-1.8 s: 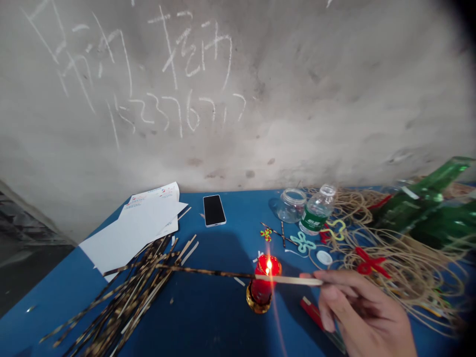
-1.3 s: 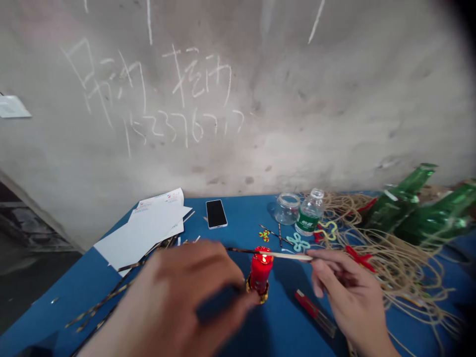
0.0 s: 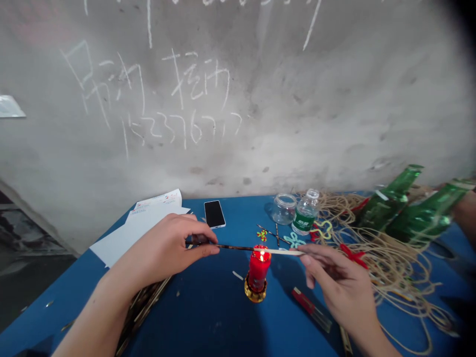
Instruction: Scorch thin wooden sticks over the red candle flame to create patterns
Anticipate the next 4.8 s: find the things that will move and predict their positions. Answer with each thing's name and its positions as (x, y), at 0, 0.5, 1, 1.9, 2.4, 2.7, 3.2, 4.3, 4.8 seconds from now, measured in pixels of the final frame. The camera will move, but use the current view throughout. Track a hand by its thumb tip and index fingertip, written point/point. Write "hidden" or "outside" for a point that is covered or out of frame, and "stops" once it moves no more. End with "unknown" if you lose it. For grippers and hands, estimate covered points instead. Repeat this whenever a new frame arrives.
partly scorched thin wooden stick: (239, 248) (234, 246) (232, 247) (227, 241) (223, 240) (224, 241) (224, 241) (224, 240) (227, 243)
small dark cross of scorched sticks: (277, 235) (277, 235) (277, 235) (277, 235) (274, 231) (276, 231) (271, 230) hidden (376, 291)
left hand: (217, 247)/(217, 248) (213, 246)/(211, 247) (210, 245)/(208, 247) (206, 238)/(206, 242) (206, 238)/(205, 243) (208, 239)/(207, 243) (209, 239)/(207, 243) (206, 237)/(204, 241) (208, 240)/(206, 244)
right hand: (301, 253)/(296, 250) (297, 255)/(293, 252) (294, 258)/(290, 254) (277, 241)/(279, 235) (277, 241)/(279, 233) (282, 240)/(284, 233) (274, 240)/(277, 232) unknown

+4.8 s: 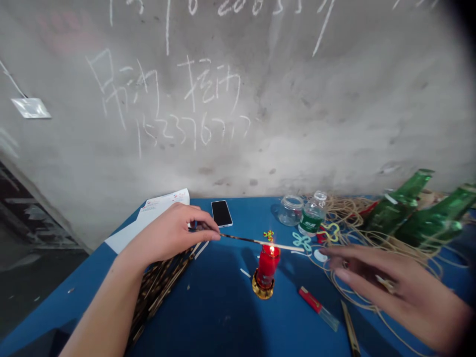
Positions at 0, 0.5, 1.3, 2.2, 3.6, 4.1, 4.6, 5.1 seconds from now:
small dark cross of scorched sticks: (385, 284) (328, 249) (315, 241) (316, 240) (320, 237) (320, 236) (324, 237) (331, 235)
right hand: (327, 267)/(313, 249) (299, 260)/(298, 262) (289, 259)/(290, 262) (286, 261)/(288, 262) (286, 255)/(290, 255) (286, 255)/(290, 255) (291, 258)/(296, 258) (298, 261)/(302, 260)

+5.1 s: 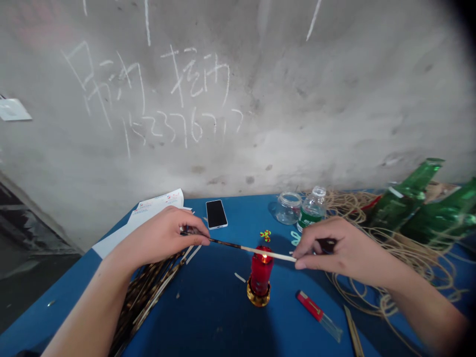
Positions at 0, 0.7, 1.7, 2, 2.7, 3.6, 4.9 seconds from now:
partly scorched thin wooden stick: (230, 245) (239, 245) (246, 248) (247, 248) (232, 246) (220, 242) (215, 240)
small dark cross of scorched sticks: (326, 244) (333, 242) (340, 243) (342, 242) (328, 244) (317, 243) (317, 243)
left hand: (212, 239)/(211, 244) (215, 238)/(216, 241) (218, 241)/(221, 245) (217, 242)/(222, 246) (212, 239)/(214, 244) (202, 237)/(206, 241) (197, 235)/(197, 237)
right hand: (293, 268)/(298, 267) (298, 265)/(303, 263) (308, 272)/(312, 266) (311, 273)/(314, 265) (294, 270)/(299, 266) (281, 263)/(287, 259) (281, 257)/(283, 255)

